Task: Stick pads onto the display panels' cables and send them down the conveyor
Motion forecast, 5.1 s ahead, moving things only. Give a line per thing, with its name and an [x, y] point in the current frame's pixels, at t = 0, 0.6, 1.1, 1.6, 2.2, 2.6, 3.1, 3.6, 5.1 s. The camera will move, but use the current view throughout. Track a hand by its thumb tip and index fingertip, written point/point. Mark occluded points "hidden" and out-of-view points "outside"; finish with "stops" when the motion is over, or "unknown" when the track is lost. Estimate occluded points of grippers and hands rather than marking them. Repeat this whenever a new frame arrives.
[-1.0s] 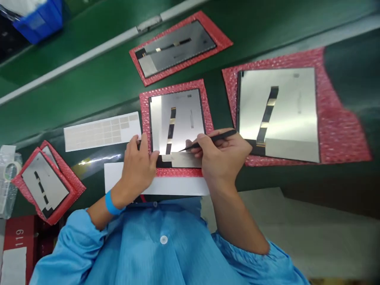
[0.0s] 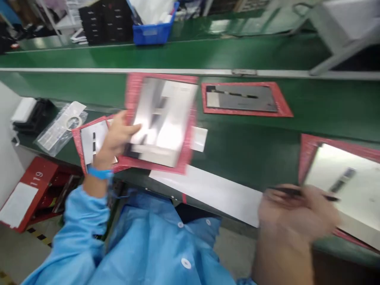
black tweezers: [302, 194] [278, 174] [260, 165] [265, 166] [263, 200] [272, 203] [283, 203] [213, 153] [176, 159]
display panel on pink bubble wrap: [161, 121] [102, 129] stops
display panel on pink bubble wrap: [242, 98] [242, 98] [216, 91] [251, 73] [221, 153] [224, 146] stops
clear film with yellow tape pieces: [137, 149] [137, 149] [137, 149] [137, 149] [137, 149] [139, 149] [142, 152] [145, 151] [146, 129]
left hand: [141, 123]/[130, 117] [140, 117]/[136, 115] [215, 86]/[210, 76] [275, 52]/[273, 44] [208, 151]/[202, 154] [143, 150]/[142, 145] [144, 156]/[142, 149] [146, 154]/[142, 148] [156, 121]/[167, 115]
right hand: [293, 185]/[309, 201] [262, 164]/[271, 172] [253, 154]/[246, 164] [260, 154]/[256, 162] [248, 189]/[258, 195] [250, 194]/[262, 201] [259, 188]/[273, 199] [203, 147]/[198, 154] [179, 160]/[172, 160]

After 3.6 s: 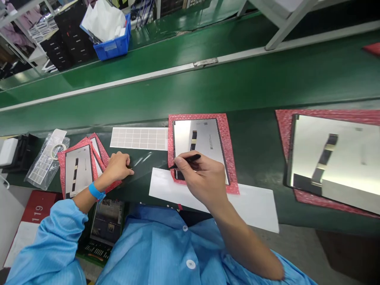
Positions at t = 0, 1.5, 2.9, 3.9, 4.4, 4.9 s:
black tweezers: [185, 162] [159, 170] [138, 123] [141, 121] [139, 121] [138, 121]
clear film with yellow tape pieces: [135, 162] [129, 140] [135, 139] stops
left hand: [134, 168]/[129, 163] [135, 134]/[144, 125] [131, 144]/[133, 138] stops
right hand: [175, 158]/[174, 164] [162, 171]/[156, 173] [131, 123]/[138, 124] [134, 122]/[138, 121] [131, 123]/[136, 124] [129, 124]/[136, 125]

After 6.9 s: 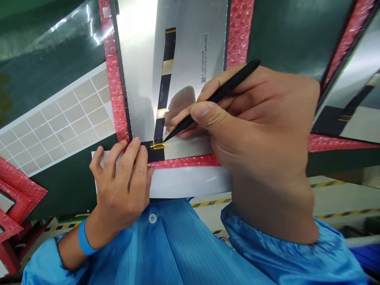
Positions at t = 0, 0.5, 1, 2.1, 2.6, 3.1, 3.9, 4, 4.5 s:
black tweezers: [211, 101] [239, 83] outside outside hidden hidden [123, 225] [108, 213] [81, 122]
display panel on pink bubble wrap: hidden hidden outside hidden hidden hidden [187, 129] stops
small yellow tape piece: [158, 146] [158, 139] hidden hidden hidden [127, 161] stops
left hand: [146, 167]/[147, 150] [148, 166]/[151, 144] [135, 183]/[137, 152] unknown
right hand: [180, 103]/[195, 108] [207, 87]/[216, 101] outside outside/[376, 14] unknown

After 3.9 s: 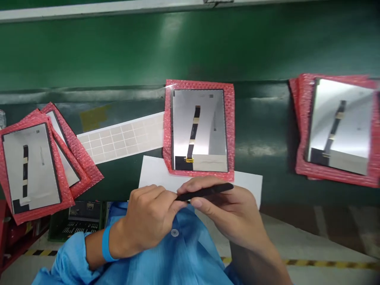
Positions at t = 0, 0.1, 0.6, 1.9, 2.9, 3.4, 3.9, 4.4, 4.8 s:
black tweezers: [203, 192] [193, 181] [179, 125] [175, 118] [184, 118] [192, 124] [183, 136] [183, 131] [183, 125]
left hand: [185, 203]/[174, 208] [175, 188]/[167, 190] [150, 146]/[153, 138] [146, 144]/[156, 138] [145, 146]/[156, 138] [148, 146]/[156, 139] [164, 144]/[163, 155] [154, 139]/[157, 145] [145, 143]/[151, 138]
right hand: [187, 196]/[186, 192] [182, 181]/[182, 177] [166, 129]/[173, 127] [164, 128]/[167, 135] [170, 123]/[170, 127] [181, 131]/[177, 127] [165, 141]/[168, 141] [168, 135]/[171, 134] [167, 128]/[172, 129]

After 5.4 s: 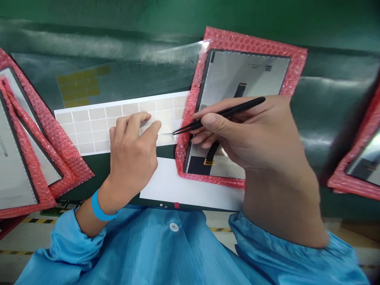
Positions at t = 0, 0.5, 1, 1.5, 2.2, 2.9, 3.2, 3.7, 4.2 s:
black tweezers: [218, 116] [229, 113] [221, 111] [274, 103] [284, 134] [285, 133] stops
small gray pad: [166, 139] [166, 139] [166, 137] [189, 141] [213, 161] [209, 160] [209, 161] [208, 160] [213, 160]
left hand: [150, 134]/[159, 127] [151, 134]/[159, 125] [151, 134]/[160, 126] [151, 133]/[161, 126] [196, 157]/[205, 156] [193, 157]/[205, 154] [193, 157]/[205, 153] [194, 157]/[207, 154] [191, 159]/[210, 153]
right hand: [194, 117]/[193, 119] [201, 110]/[198, 122] [189, 113]/[195, 118] [260, 102]/[251, 109] [251, 127]/[270, 138] [249, 128]/[268, 137] [249, 131]/[266, 136] [248, 132]/[267, 136] [249, 127]/[272, 135]

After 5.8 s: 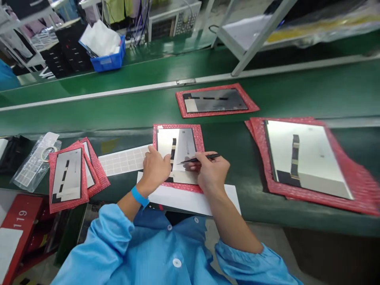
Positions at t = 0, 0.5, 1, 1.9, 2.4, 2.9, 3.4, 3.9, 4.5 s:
black tweezers: [200, 159] [214, 156] [232, 152] [240, 143] [245, 138] [186, 146] [143, 152] [126, 138] [126, 136]
display panel on pink bubble wrap: [177, 154] [134, 157] [72, 175] [71, 166] stops
display panel on pink bubble wrap: [216, 101] [216, 101] [216, 101] [188, 107] [230, 76] [183, 159] [181, 154] stops
small gray pad: [173, 174] [130, 180] hidden hidden hidden [66, 195] stops
left hand: [167, 156]/[154, 149] [115, 158]/[115, 158] [71, 168]/[65, 166] [175, 97]/[170, 96] [198, 82]/[196, 83] [163, 171]/[160, 174] [136, 163]/[139, 172] [121, 155]/[119, 147] [121, 156]/[120, 146]

